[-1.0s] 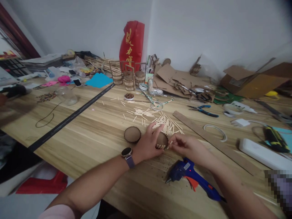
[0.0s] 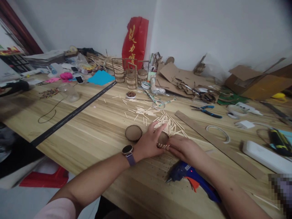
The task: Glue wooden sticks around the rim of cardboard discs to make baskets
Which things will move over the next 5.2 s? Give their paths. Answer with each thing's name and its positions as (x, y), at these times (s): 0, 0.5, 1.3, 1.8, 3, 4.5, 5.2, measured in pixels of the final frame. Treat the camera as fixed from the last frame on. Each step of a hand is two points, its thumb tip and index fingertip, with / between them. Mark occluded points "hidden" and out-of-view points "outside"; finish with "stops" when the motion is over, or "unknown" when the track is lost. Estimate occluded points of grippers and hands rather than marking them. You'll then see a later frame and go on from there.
blue hot glue gun: (189, 172) (189, 172) (189, 172) (189, 172) (196, 156) (191, 158) (191, 159)
left hand: (166, 151)/(166, 124) (165, 152)/(167, 124) (158, 147)/(164, 121) (161, 147)/(162, 120) (160, 149)/(164, 122) stops
right hand: (167, 147)/(167, 150) (167, 146)/(169, 151) (175, 145)/(174, 145) (198, 182)/(197, 179) (185, 158)/(183, 160) (182, 160)/(180, 158) (181, 160)/(181, 159)

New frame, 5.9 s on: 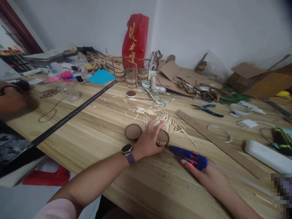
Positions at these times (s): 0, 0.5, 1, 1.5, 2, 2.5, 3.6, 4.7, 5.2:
blue hot glue gun: (192, 158) (201, 159) (188, 171) stops
short wooden stick: hidden hidden hidden hidden (182, 138) (172, 145) (168, 147) (167, 146) hidden
right hand: (182, 159)/(181, 157) (193, 158)/(192, 172) (192, 149)/(198, 158) (181, 135)/(176, 134) (184, 141)/(181, 141) (174, 144)/(174, 149) (170, 146)/(171, 151) (171, 147)/(166, 145) (202, 185)/(201, 180)

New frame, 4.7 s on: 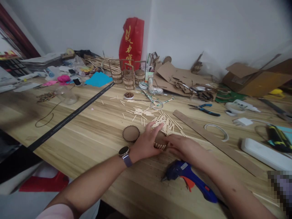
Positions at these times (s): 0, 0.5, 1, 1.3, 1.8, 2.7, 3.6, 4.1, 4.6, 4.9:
blue hot glue gun: (185, 172) (185, 171) (200, 158) (209, 150) (195, 155) (189, 156) (190, 156) (198, 157) (190, 163) (189, 163)
right hand: (168, 147)/(164, 146) (200, 185)/(199, 180) unknown

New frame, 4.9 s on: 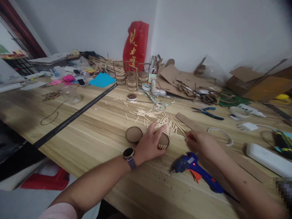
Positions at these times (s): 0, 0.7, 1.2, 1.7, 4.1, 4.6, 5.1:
blue hot glue gun: (192, 166) (192, 166) (192, 166) (192, 166) (192, 166) (192, 166) (195, 159)
short wooden stick: hidden (179, 140) (168, 148) (167, 147) hidden hidden hidden
right hand: (190, 139)/(188, 141) (182, 142)/(180, 143) (171, 148)/(172, 151) (168, 147)/(170, 151) unknown

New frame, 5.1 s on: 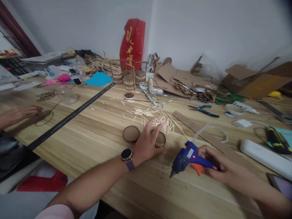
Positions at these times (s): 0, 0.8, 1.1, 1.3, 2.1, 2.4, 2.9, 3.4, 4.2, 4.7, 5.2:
blue hot glue gun: (192, 157) (195, 152) (190, 155) (189, 154) (188, 154) (188, 154) (188, 154) (189, 153) (191, 163) (189, 165) (189, 165)
right hand: (204, 168)/(200, 161) (186, 156)/(185, 159) (181, 158)/(180, 160) (180, 158)/(179, 159) (180, 157)/(178, 159) (180, 157)/(178, 159) (180, 157)/(177, 158) (180, 155)/(179, 158) (189, 155)/(196, 166) (174, 129)/(169, 132) (175, 129)/(173, 129)

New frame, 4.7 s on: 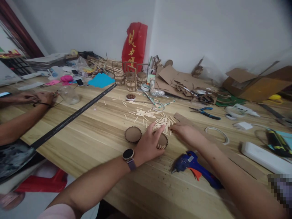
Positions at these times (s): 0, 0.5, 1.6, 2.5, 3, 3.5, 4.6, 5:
short wooden stick: hidden (173, 129) (166, 147) (167, 146) (167, 146) (166, 147) hidden hidden
right hand: (175, 130)/(170, 133) (176, 130)/(174, 131) (169, 147)/(166, 149) stops

